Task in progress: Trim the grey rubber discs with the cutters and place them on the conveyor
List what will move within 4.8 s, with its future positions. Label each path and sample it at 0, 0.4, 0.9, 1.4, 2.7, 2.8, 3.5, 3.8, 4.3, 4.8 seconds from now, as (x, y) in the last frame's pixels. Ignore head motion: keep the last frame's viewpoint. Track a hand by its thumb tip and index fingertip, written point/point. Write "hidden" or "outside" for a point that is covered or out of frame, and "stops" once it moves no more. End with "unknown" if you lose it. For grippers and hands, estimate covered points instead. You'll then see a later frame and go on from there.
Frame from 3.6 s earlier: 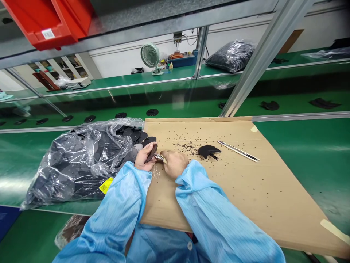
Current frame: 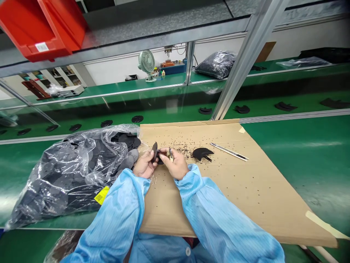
small metal cutters: (171, 155) (170, 157) (178, 151) (185, 158) (167, 152) (166, 152) (168, 153) (170, 152) (161, 159) (161, 161)
curved black plastic part: (155, 153) (157, 154) (150, 126) (150, 120) stops
curved black plastic part: (202, 153) (202, 153) (202, 153) (202, 153) (152, 148) (152, 148) (151, 148) (152, 145) (150, 154) (152, 155)
grey rubber disc: (154, 152) (156, 154) (150, 125) (150, 120) stops
left hand: (156, 151)/(156, 149) (158, 153)/(159, 150) (158, 126)/(155, 122) (200, 147)/(195, 142) (154, 146)/(153, 142) (154, 146)/(152, 142) (154, 145)/(152, 142) (152, 144)/(148, 144) (152, 146)/(154, 145) (156, 145)/(156, 147)
right hand: (161, 156)/(160, 151) (163, 155)/(160, 155) (173, 148)/(172, 146) (180, 151)/(178, 152) (164, 154)/(163, 147) (164, 154)/(164, 147) (167, 155)/(163, 151) (167, 154)/(165, 149) (160, 163)/(157, 158) (164, 164)/(159, 160)

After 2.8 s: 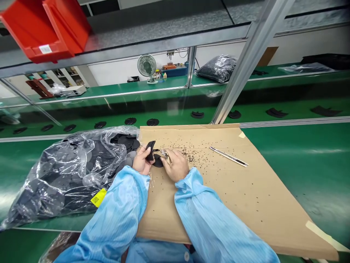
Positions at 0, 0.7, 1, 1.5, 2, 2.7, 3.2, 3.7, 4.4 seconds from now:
small metal cutters: (165, 155) (166, 156) (169, 155) (160, 162) (159, 164) (160, 158) (162, 157) (175, 155) (175, 153)
curved black plastic part: (150, 150) (150, 150) (151, 148) (149, 156) (151, 158) (143, 154) (148, 145) (155, 149) (158, 153)
grey rubber disc: (157, 161) (157, 161) (157, 161) (157, 161) (157, 161) (157, 161) (161, 164) (164, 158) (160, 155)
left hand: (153, 148)/(151, 144) (153, 148)/(151, 144) (151, 147)/(147, 146) (151, 148)/(153, 148) (155, 148)/(155, 150) (148, 150)/(150, 148) (148, 146)/(146, 146) (160, 153)/(158, 146) (162, 154)/(159, 147)
right hand: (163, 157)/(162, 150) (165, 158)/(162, 154) (166, 157)/(164, 152) (159, 166)/(156, 160) (162, 167)/(157, 163) (159, 161)/(156, 155) (165, 160)/(160, 156) (167, 158)/(169, 154) (167, 153)/(169, 153)

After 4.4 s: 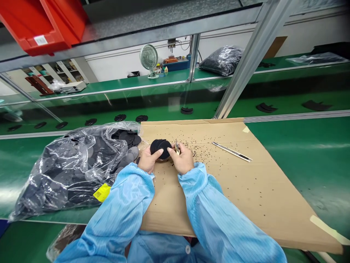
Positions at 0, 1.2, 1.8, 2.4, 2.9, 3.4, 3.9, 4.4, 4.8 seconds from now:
small metal cutters: (177, 148) (177, 148) (172, 154) (182, 148) (184, 148) (182, 147) (178, 146) (167, 150) (165, 152)
curved black plastic part: (159, 148) (160, 149) (160, 151) (155, 129) (154, 126) (153, 122) (152, 118) stops
curved black plastic part: (186, 111) (186, 111) (186, 111) (186, 111) (186, 111) (184, 107) (153, 142) (148, 147) (148, 149)
grey rubber disc: (162, 150) (162, 149) (159, 150) (155, 128) (154, 125) (153, 122) (152, 118) stops
left hand: (163, 149)/(161, 142) (164, 150)/(162, 144) (161, 148)/(163, 148) (157, 128)/(153, 123) (179, 111)/(171, 109) (178, 107)/(176, 105) (147, 138)/(152, 138) (149, 145)/(149, 143) (149, 147)/(148, 147)
right hand: (169, 148)/(171, 148) (165, 149)/(169, 148) (166, 152)/(162, 151) (175, 145)/(174, 148) (180, 143)/(178, 148) (175, 144)/(178, 142) (171, 145)/(173, 140) (163, 153)/(163, 145) (162, 155)/(161, 147)

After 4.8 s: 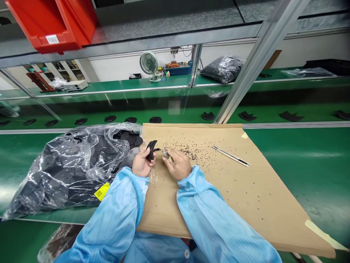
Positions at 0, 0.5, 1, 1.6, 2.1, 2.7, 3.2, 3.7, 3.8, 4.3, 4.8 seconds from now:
small metal cutters: (167, 154) (166, 154) (168, 155) (159, 162) (158, 164) (163, 159) (161, 154) (148, 156) (158, 151) (183, 149) (173, 154)
curved black plastic part: (151, 150) (151, 150) (151, 147) (148, 156) (149, 158) (145, 157) (136, 144) (139, 144) (141, 143) (154, 149) (150, 150)
grey rubber disc: hidden hidden hidden hidden hidden hidden (144, 166) (146, 165) (154, 158) (170, 150) (162, 155)
left hand: (152, 148)/(150, 149) (152, 148)/(150, 149) (151, 146)/(148, 145) (152, 146)/(153, 146) (154, 148)/(155, 148) (151, 149)/(153, 148) (130, 140)/(132, 141) (130, 141)/(132, 143) (133, 141)/(134, 143) (161, 151)/(158, 149) (159, 150)/(155, 146)
right hand: (164, 157)/(164, 149) (168, 157)/(163, 152) (165, 158)/(163, 151) (158, 167)/(155, 160) (160, 168)/(155, 164) (161, 163)/(157, 159) (158, 159)/(157, 154) (146, 162)/(147, 157) (152, 156)/(153, 154) (173, 148)/(177, 144) (166, 155)/(165, 153)

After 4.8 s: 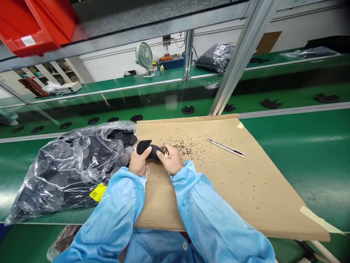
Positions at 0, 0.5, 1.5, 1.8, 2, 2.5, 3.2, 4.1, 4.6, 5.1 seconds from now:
small metal cutters: (165, 150) (168, 149) (169, 148) (164, 150) (163, 153) (161, 155) (163, 152) (178, 147) (168, 150) (168, 146)
curved black plastic part: (144, 148) (151, 149) (153, 151) (151, 150) (151, 151) (151, 152) (148, 149) (149, 113) stops
curved black plastic part: (188, 110) (188, 110) (188, 110) (188, 110) (188, 110) (188, 110) (188, 110) (181, 109) (169, 108) (138, 151)
grey rubber disc: (154, 152) (153, 151) (154, 151) (150, 149) (151, 150) (151, 152) (148, 149) (149, 113) stops
left hand: (151, 147)/(148, 144) (156, 151)/(155, 145) (156, 153)/(156, 148) (151, 148)/(152, 146) (151, 147)/(153, 149) (151, 148)/(153, 149) (150, 147)/(148, 143) (177, 113)/(174, 109) (160, 110)/(158, 105) (138, 140)/(137, 141)
right hand: (158, 152)/(158, 150) (158, 149)/(161, 150) (156, 151)/(161, 150) (155, 152)/(154, 147) (156, 152)/(153, 151) (155, 154)/(151, 153) (158, 150)/(155, 149) (174, 142)/(170, 144) (161, 144)/(170, 140) (161, 147)/(164, 137)

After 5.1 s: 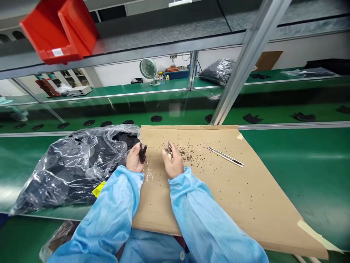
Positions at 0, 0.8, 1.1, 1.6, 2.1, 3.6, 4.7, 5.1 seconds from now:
small metal cutters: (170, 150) (158, 156) (157, 157) (158, 156) (159, 156) (159, 157) (164, 156) (160, 159)
curved black plastic part: (142, 153) (141, 151) (142, 151) (141, 151) (141, 150) (141, 150) (151, 149) (145, 150)
left hand: (142, 143)/(141, 144) (146, 148)/(146, 143) (147, 148)/(146, 144) (146, 147)/(146, 143) (146, 147)/(144, 143) (146, 147)/(143, 142) (153, 152)/(150, 145) (146, 147)/(147, 146)
right hand: (163, 151)/(166, 142) (156, 158)/(156, 151) (156, 158)/(156, 151) (158, 157)/(157, 152) (161, 158)/(158, 154) (159, 159)/(158, 154) (157, 157)/(157, 156) (155, 160)/(153, 156)

